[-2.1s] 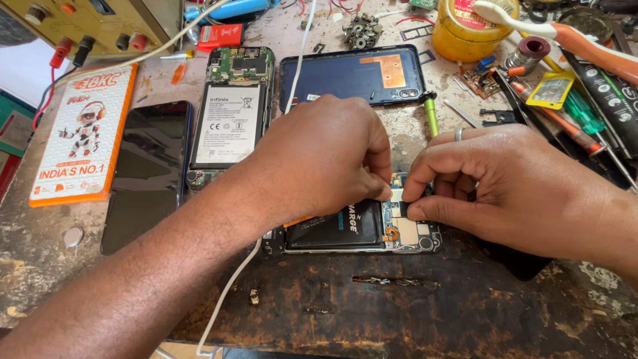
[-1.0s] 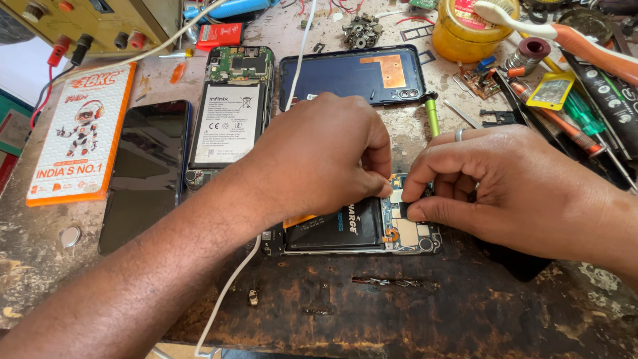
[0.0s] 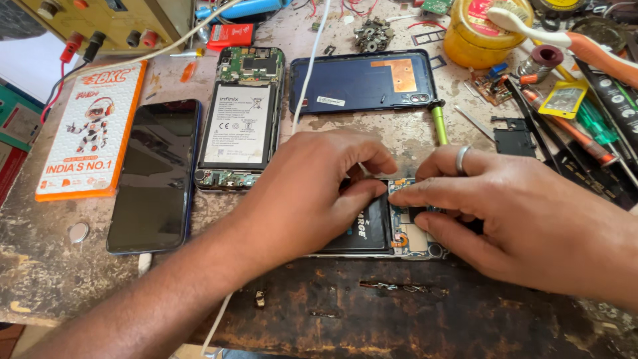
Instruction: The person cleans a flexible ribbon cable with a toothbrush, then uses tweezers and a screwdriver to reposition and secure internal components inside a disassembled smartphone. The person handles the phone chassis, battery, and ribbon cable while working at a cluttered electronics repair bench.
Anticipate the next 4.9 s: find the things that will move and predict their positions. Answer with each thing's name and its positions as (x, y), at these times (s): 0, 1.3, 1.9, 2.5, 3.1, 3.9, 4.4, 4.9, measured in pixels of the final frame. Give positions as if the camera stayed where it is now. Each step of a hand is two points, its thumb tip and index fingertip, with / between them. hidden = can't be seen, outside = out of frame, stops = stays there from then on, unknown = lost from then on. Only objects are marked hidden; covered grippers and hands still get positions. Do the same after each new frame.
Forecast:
orange and white toothbrush: (576, 44) outside (512, 165) (514, 151) (509, 117) (392, 161) (404, 154) (414, 110)
orange flexible ribbon cable: hidden (381, 170) (368, 182) (355, 171) (345, 163) hidden hidden (351, 143)
opened smartphone chassis with black battery: (361, 227) (361, 227) (363, 214) (363, 224) (353, 230) stops
left hand: (376, 187)/(388, 168) (390, 190)/(406, 155) (396, 235)/(411, 174) (362, 172)/(363, 156) (359, 171)/(366, 106) (377, 189)/(319, 78) (361, 191)/(317, 75) (360, 152)/(364, 138)
right hand: (424, 225)/(399, 202) (592, 2)/outside (499, 177)/(495, 167) (497, 168)/(497, 157) (460, 156)/(443, 109) (376, 174)/(357, 160) (373, 173)/(365, 156) (394, 127)/(388, 104)

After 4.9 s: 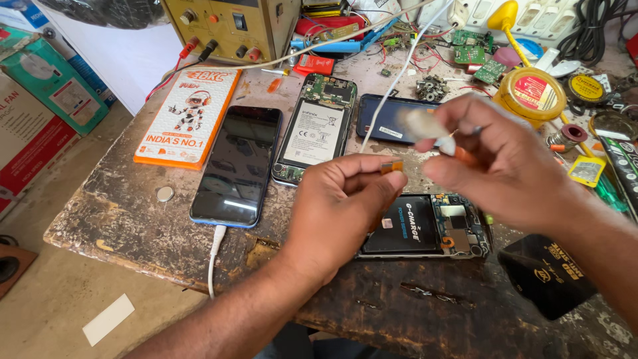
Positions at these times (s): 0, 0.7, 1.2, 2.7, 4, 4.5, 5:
orange and white toothbrush: (459, 153) (474, 154) (463, 157) (499, 140) (460, 160) (459, 160) (509, 114)
orange flexible ribbon cable: (391, 172) (380, 218) (382, 215) (384, 202) (383, 214) (382, 217) (412, 189)
left hand: (399, 180)/(402, 170) (406, 188)/(409, 180) (402, 188)/(405, 179) (394, 181)/(396, 173) (399, 190)/(403, 172) (401, 188)/(403, 174) (412, 203)/(408, 181)
right hand: (432, 165)/(428, 145) (461, 165)/(457, 158) (454, 167)/(453, 161) (491, 142)/(489, 139) (444, 165)/(445, 159) (453, 165)/(452, 159) (500, 121)/(507, 108)

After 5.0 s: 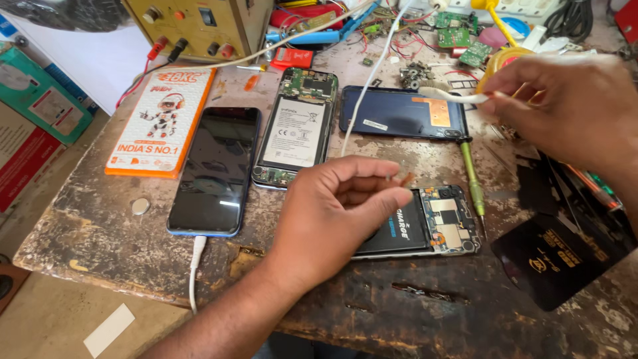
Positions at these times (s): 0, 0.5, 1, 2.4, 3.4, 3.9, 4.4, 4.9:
orange and white toothbrush: (498, 98) (493, 135) stops
orange flexible ribbon cable: (402, 182) (411, 211) (423, 209) (424, 211) (421, 211) (391, 215) stops
left hand: (402, 196)/(398, 174) (398, 214)/(413, 198) (407, 230)/(417, 217) (413, 227)/(414, 215) (415, 227)/(418, 216) (415, 230)/(414, 216) (416, 232)/(417, 217) (417, 226)/(424, 206)
right hand: (490, 105)/(496, 91) (460, 199)/(451, 188) (459, 226)/(438, 215) (472, 221)/(437, 217) (464, 221)/(434, 212) (472, 226)/(435, 214) (484, 237)/(439, 233) (467, 237)/(429, 229)

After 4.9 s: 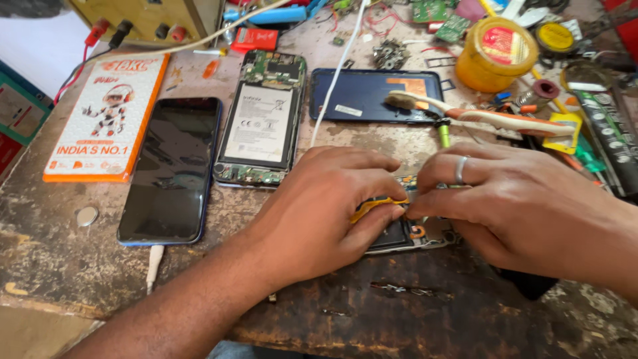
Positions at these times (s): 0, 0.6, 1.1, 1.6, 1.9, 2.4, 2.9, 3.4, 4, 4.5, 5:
orange flexible ribbon cable: (371, 205) hidden hidden hidden (395, 203) stops
black metal tweezers: hidden (539, 181) (571, 175) (608, 136) (578, 215) (575, 218) (569, 223) (551, 280) (464, 259) (572, 241) (570, 235)
opened smartphone chassis with black battery: (389, 230) (389, 230) (389, 230) (389, 230) (388, 220) (392, 222) (387, 223) (396, 222) (400, 217) stops
left hand: (398, 216)/(404, 194) (403, 267)/(421, 232) (408, 273)/(427, 213) (417, 276)/(416, 218) (411, 279)/(402, 179) (422, 279)/(411, 167) (411, 274)/(408, 185) (417, 286)/(431, 231) (415, 280)/(435, 241) (410, 276)/(433, 251) (409, 278)/(432, 250)
right hand: (450, 222)/(412, 216) (558, 169)/(580, 165) (607, 188)/(592, 170) (596, 167)/(584, 121) (522, 228)/(524, 206) (515, 234)/(512, 221) (511, 237)/(510, 223) (483, 262)/(495, 243) (480, 308)/(477, 287) (500, 241)/(509, 242) (507, 240)/(513, 236)

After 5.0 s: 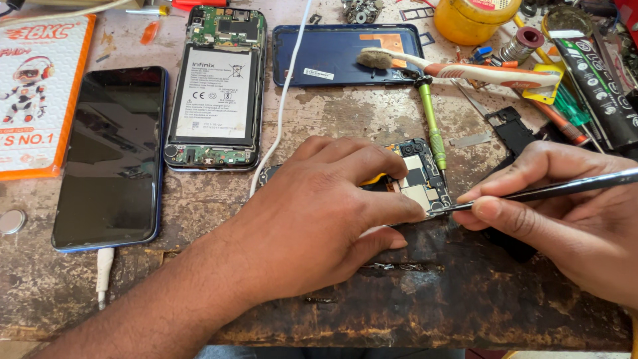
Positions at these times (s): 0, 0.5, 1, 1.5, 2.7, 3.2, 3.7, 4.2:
black metal tweezers: (548, 191) (548, 208) (547, 209) (547, 214) (549, 206) (547, 208) (547, 213) (546, 216)
right hand: (488, 202)/(494, 198) (489, 213)/(494, 212) (492, 215)/(496, 214) (491, 216)/(495, 218) (485, 214)/(490, 214) (489, 215)/(495, 215) (489, 217)/(495, 218) (465, 220)/(476, 214)

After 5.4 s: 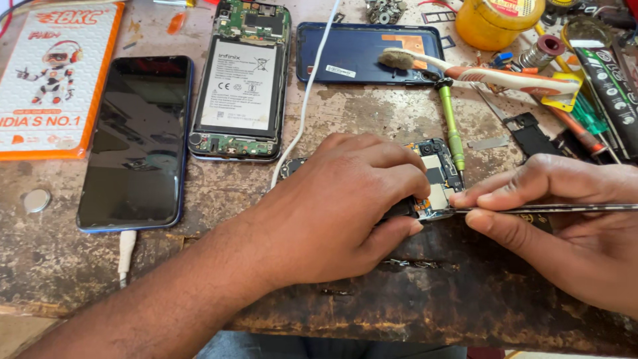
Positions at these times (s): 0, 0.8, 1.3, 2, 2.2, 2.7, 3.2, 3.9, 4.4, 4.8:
black metal tweezers: (550, 208) (554, 175) (550, 198) (557, 181) (545, 180) (561, 181) (560, 164) (575, 123) (499, 210) (499, 208)
opened smartphone chassis with black battery: (404, 202) (404, 197) (392, 187) (394, 202) (397, 201) (399, 193) (397, 194) (407, 192) (377, 194) (375, 194)
left hand: (407, 234)/(419, 201) (405, 229)/(429, 202) (402, 237)/(421, 220) (401, 237)/(416, 185) (406, 232)/(417, 192) (399, 232)/(402, 206) (395, 215)/(405, 174) (378, 212)/(393, 175) (396, 243)/(377, 147) (396, 246)/(375, 154)
right hand: (478, 214)/(483, 213) (467, 193)/(471, 184) (485, 208)/(483, 211) (478, 194)/(480, 187) (488, 184)/(493, 175) (506, 179)/(508, 175) (525, 160)/(504, 165) (529, 138)/(528, 153) (490, 224)/(505, 196) (503, 174)/(520, 155)

